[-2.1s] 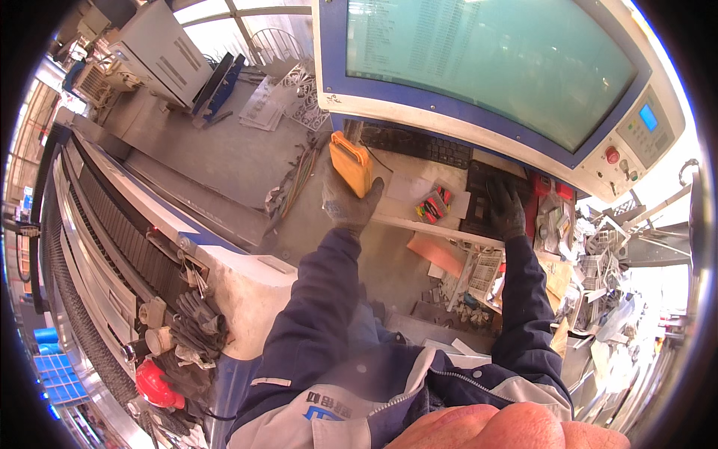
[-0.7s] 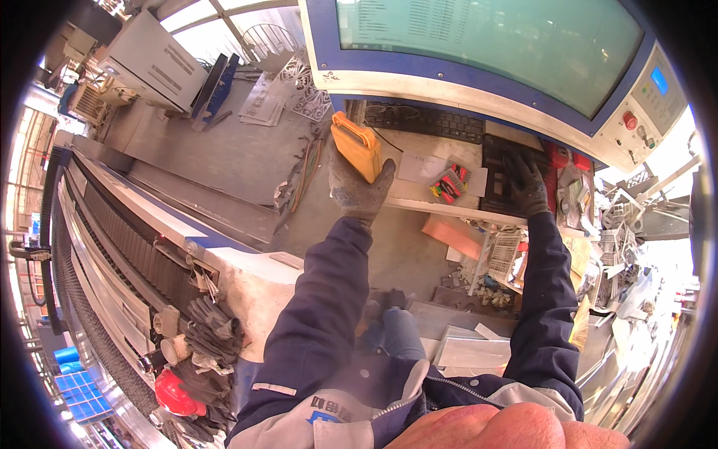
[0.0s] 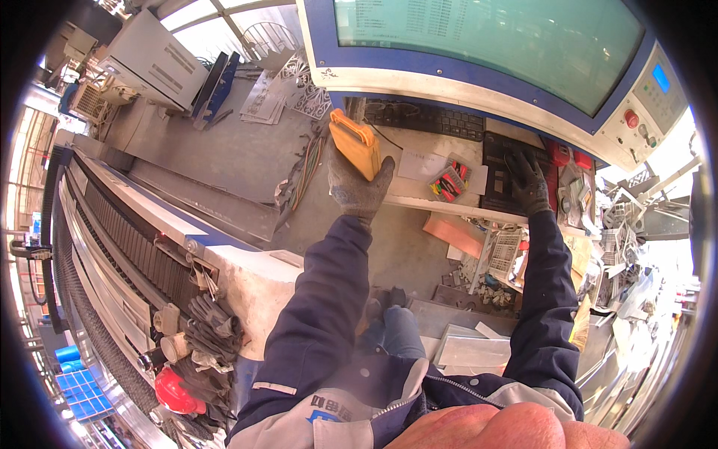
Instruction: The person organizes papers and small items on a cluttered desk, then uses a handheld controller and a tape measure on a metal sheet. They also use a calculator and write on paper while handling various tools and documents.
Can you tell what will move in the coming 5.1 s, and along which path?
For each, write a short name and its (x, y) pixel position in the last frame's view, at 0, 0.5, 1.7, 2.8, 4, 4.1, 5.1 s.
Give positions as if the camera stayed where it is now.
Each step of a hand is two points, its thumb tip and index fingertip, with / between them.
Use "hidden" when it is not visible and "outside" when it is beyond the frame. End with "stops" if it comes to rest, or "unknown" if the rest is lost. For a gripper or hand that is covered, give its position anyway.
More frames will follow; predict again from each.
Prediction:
orange handheld controller: (355, 144) (354, 144) (355, 144) (356, 143) (334, 140) stops
left hand: (390, 163)/(333, 134) (390, 164)/(338, 136) (390, 163)/(340, 136) (390, 163)/(339, 136) (373, 159)/(327, 133) stops

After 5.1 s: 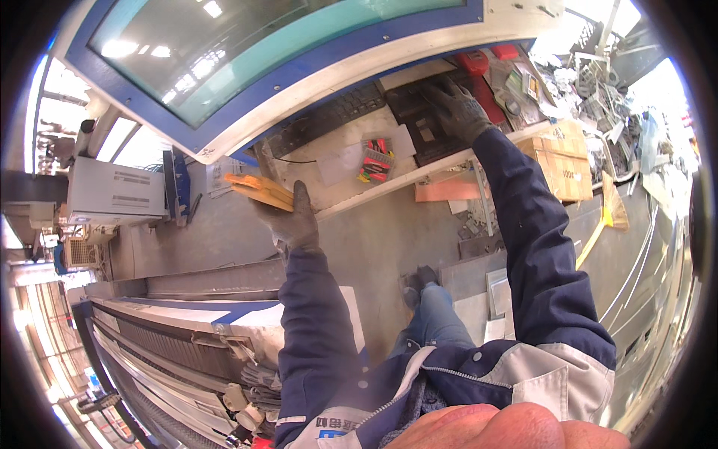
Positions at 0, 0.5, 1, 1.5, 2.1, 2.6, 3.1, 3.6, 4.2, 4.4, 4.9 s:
orange handheld controller: (260, 191) (271, 185) (269, 187) (267, 187) (269, 186) (268, 189) (254, 201) (247, 205) (251, 199) stops
left hand: (300, 185)/(250, 190) (308, 183)/(253, 190) (305, 185)/(253, 188) (307, 185)/(253, 190) (307, 184)/(253, 191) (304, 186)/(255, 193) (275, 195)/(249, 194) (266, 191)/(242, 202) (279, 186)/(242, 202) (281, 183)/(243, 201) (285, 184)/(243, 198)

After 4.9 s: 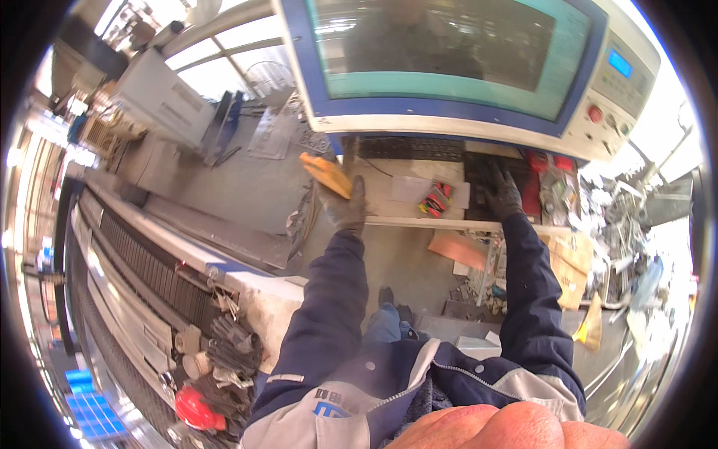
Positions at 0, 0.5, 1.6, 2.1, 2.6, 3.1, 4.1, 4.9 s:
orange handheld controller: (326, 175) (329, 174) (310, 415) outside outside outside hidden hidden
left hand: (359, 180)/(316, 173) (363, 178)/(323, 171) (316, 419)/(314, 413) outside outside outside outside outside
right hand: (486, 189)/(487, 162) (487, 186)/(487, 164) (339, 381)/(331, 372) outside outside outside outside outside

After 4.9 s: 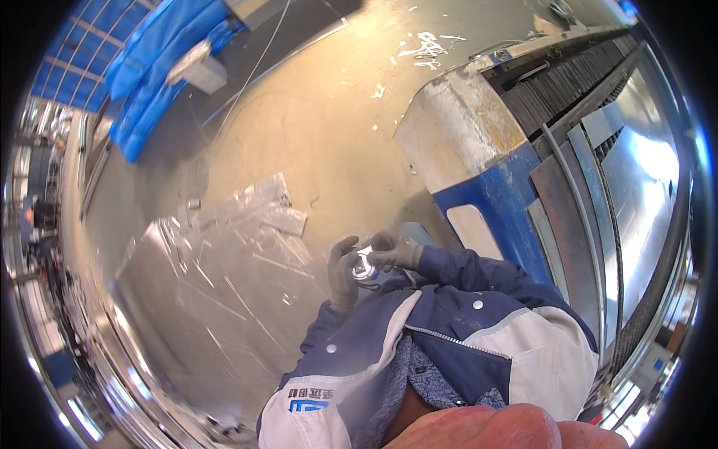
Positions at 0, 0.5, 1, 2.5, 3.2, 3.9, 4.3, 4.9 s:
silver and blue tape measure: (363, 267) (331, 82) outside outside outside (596, 23) (597, 17) (601, 26)
left hand: (354, 257)/(355, 243) (321, 70)/(315, 60) (314, 7)/(319, 10) outside outside (598, 24)/(600, 28) (599, 22)/(597, 23) (608, 33)/(605, 32)
right hand: (369, 258)/(369, 249) (311, 60)/(319, 69) outside outside (602, 36)/(603, 41) (594, 34)/(595, 40) stops

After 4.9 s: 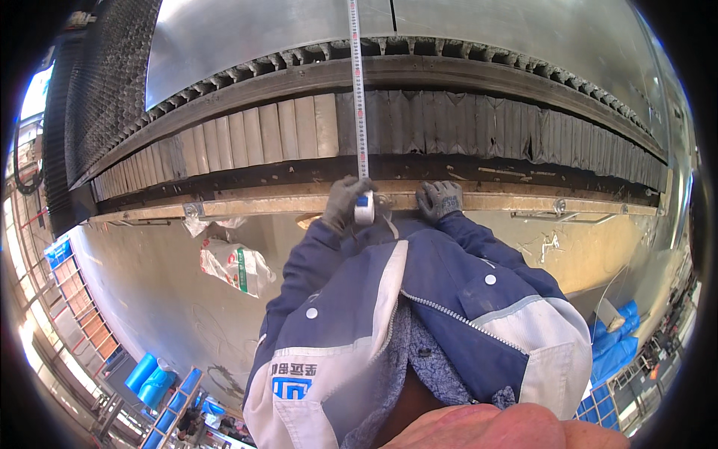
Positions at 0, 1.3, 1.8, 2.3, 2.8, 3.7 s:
silver and blue tape measure: (365, 208) (331, 116) (274, 207) (228, 232) (127, 157) (139, 112)
left hand: (369, 181)/(374, 187) (332, 91)/(337, 92) (278, 177)/(286, 182) (239, 214)/(243, 215) (133, 140)/(133, 144) (146, 107)/(145, 108)
right hand: (419, 199)/(425, 186) (422, 186)/(426, 178) (306, 101)/(311, 95) (342, 52)/(336, 55) (244, 61)/(242, 71) (261, 47)/(257, 60)

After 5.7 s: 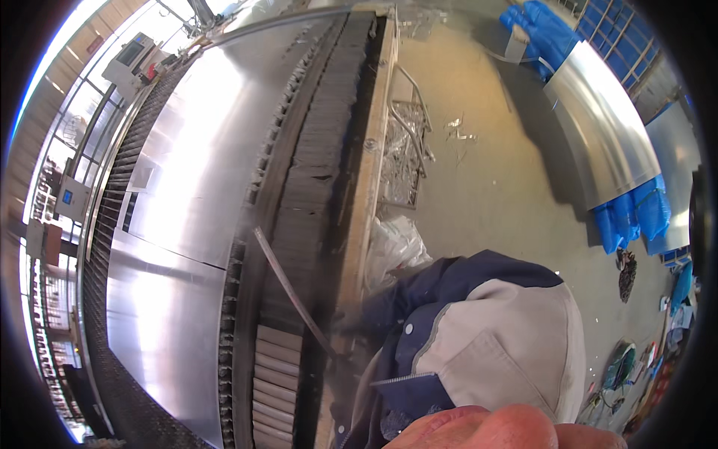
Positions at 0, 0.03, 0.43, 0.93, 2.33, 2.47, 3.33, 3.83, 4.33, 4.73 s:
silver and blue tape measure: (342, 368) (350, 361) (441, 285) (472, 192) (439, 17) (428, 8) (361, 4) (309, 7) (268, 15) (241, 27)
left hand: (340, 359)/(347, 360) (344, 354)/(353, 356) (433, 264)/(434, 269) (472, 184)/(463, 175) (435, 13)/(438, 15) (422, 3)/(426, 8) (353, 4)/(354, 6) (298, 9)/(302, 11) (259, 18)/(262, 20) (233, 31)/(235, 32)
right hand: (334, 333)/(333, 332) (341, 319)/(339, 318) (451, 239)/(450, 243) (502, 196)/(499, 201) (477, 39)/(474, 40) (470, 39)/(470, 41) (378, 10)/(378, 12) (319, 13)/(320, 15) (260, 19)/(260, 22) (229, 27)/(229, 30)

